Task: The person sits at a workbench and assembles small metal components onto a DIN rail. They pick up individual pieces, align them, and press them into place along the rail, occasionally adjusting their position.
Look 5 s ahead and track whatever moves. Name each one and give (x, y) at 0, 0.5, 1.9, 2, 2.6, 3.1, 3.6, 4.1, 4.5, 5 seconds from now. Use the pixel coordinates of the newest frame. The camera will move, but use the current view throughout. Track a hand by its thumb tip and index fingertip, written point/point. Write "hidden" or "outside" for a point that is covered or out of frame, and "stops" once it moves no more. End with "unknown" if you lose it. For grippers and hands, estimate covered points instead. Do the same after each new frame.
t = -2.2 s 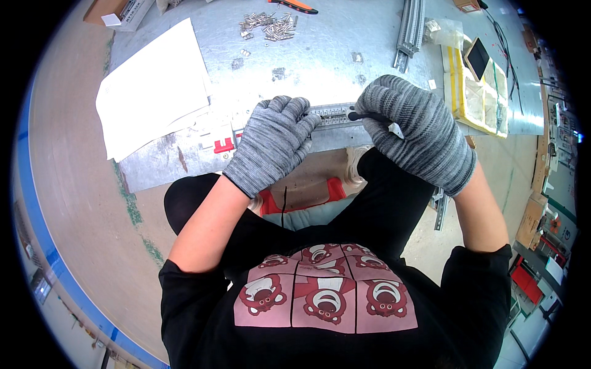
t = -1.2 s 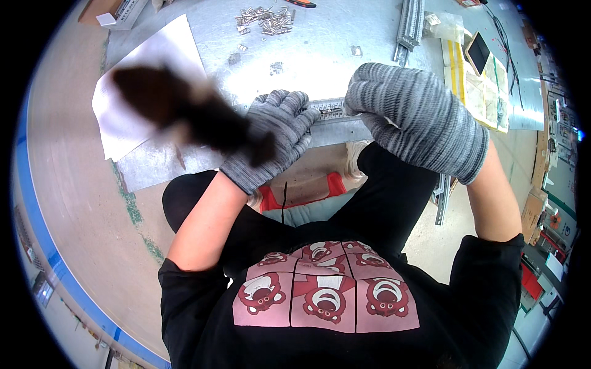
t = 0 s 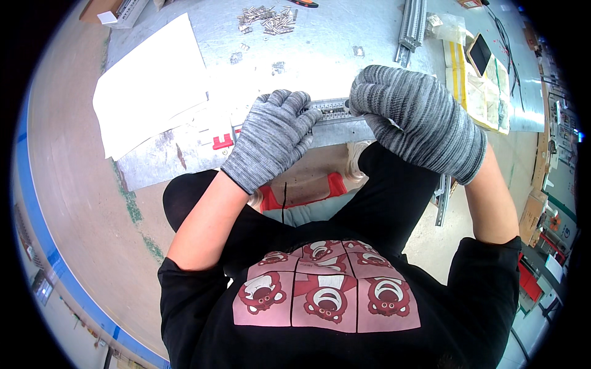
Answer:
black-handled screwdriver: hidden hidden hidden hidden (417, 111) (421, 114) (372, 111) (366, 111) hidden hidden
left hand: (305, 137)/(313, 110) (305, 138)/(312, 110) (305, 137)/(311, 110) (308, 136)/(315, 109) (305, 136)/(313, 116) (305, 105)/(305, 80) (314, 110)/(314, 98) stops
right hand: (371, 118)/(354, 101) (362, 120)/(342, 99) (360, 110)/(338, 99) (376, 103)/(359, 90) (423, 118)/(427, 110) (425, 124)/(426, 103) (385, 117)/(380, 110) (381, 118)/(375, 109) (367, 114)/(347, 103) (364, 125)/(322, 101)

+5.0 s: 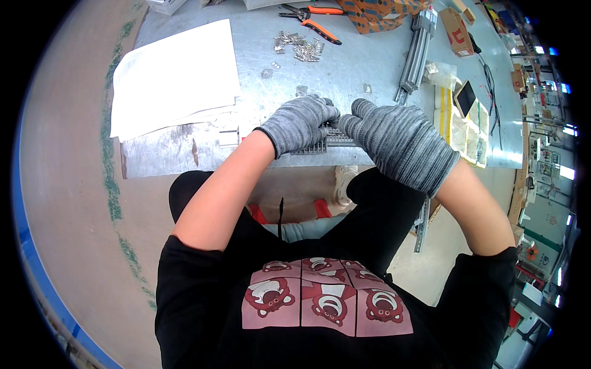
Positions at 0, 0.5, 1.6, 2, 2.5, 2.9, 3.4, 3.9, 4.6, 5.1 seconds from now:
right hand: (374, 147)/(344, 123) (366, 144)/(353, 130) (368, 140)/(356, 105) (363, 142)/(343, 103) (368, 141)/(348, 103) (365, 136)/(351, 109) (365, 132)/(350, 104) (367, 140)/(358, 110) (360, 137)/(347, 106) (372, 133)/(352, 104)

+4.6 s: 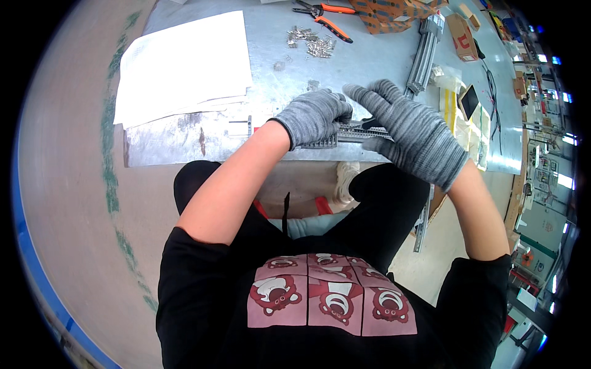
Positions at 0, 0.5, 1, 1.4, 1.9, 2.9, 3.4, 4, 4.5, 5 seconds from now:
right hand: (371, 132)/(359, 100) (382, 128)/(363, 99) (385, 127)/(374, 118) (385, 127)/(373, 118) (383, 128)/(372, 119) (372, 133)/(365, 113) (372, 127)/(370, 117) (372, 123)/(373, 116) (373, 123)/(376, 115) (374, 130)/(368, 121)

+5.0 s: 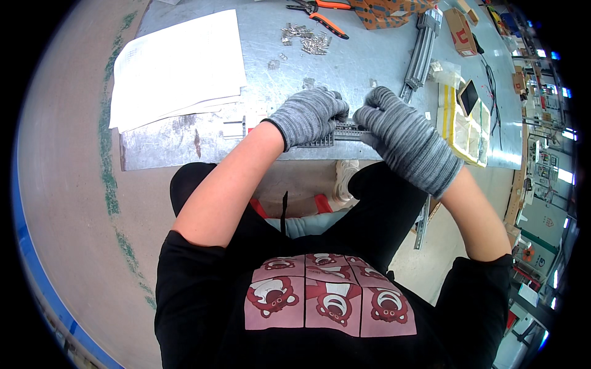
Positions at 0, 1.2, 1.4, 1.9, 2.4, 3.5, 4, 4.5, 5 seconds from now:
left hand: (337, 123)/(337, 112) (336, 122)/(338, 115) (335, 122)/(337, 115) (336, 122)/(339, 114) (336, 122)/(337, 114) (331, 143)/(337, 115) stops
right hand: (371, 129)/(365, 119) (375, 131)/(351, 110) (384, 134)/(358, 109) (378, 130)/(357, 117) (370, 127)/(372, 117) (384, 132)/(361, 121) (383, 133)/(357, 123) (377, 134)/(358, 122) (377, 131)/(361, 124)

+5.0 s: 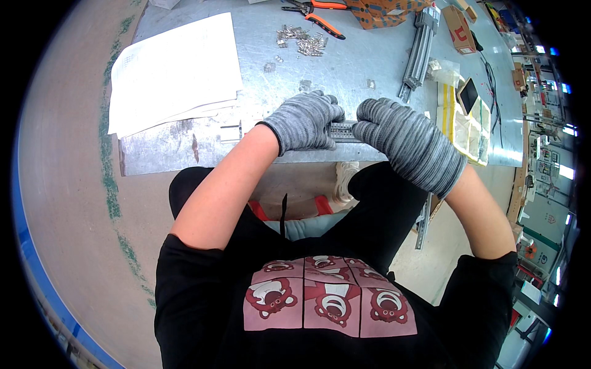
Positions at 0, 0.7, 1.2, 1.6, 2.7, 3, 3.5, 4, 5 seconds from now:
right hand: (373, 133)/(358, 126) (375, 145)/(347, 113) (359, 137)/(343, 108) (369, 133)/(351, 101) (367, 131)/(357, 105) (370, 136)/(355, 104) (365, 133)/(350, 107) (371, 129)/(362, 112) (361, 130)/(352, 105)

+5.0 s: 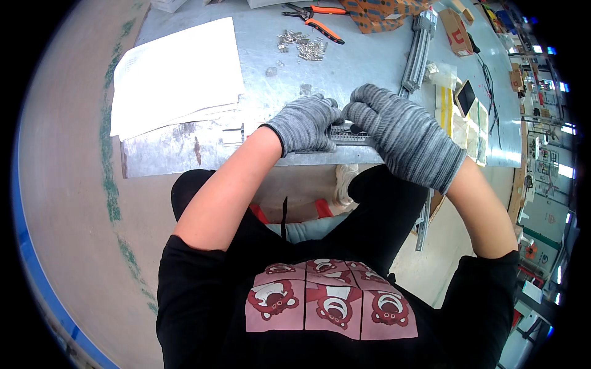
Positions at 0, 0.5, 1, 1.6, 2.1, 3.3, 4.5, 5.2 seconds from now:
black-handled screwdriver: (356, 128) (360, 127) (355, 127) (358, 128) (360, 129) (382, 134) hidden hidden
right hand: (360, 133)/(352, 109) (366, 139)/(351, 106) (372, 139)/(357, 114) (368, 133)/(358, 116) (366, 135)/(365, 116) (387, 140)/(388, 128) (382, 138)/(371, 126) (381, 142)/(365, 122)

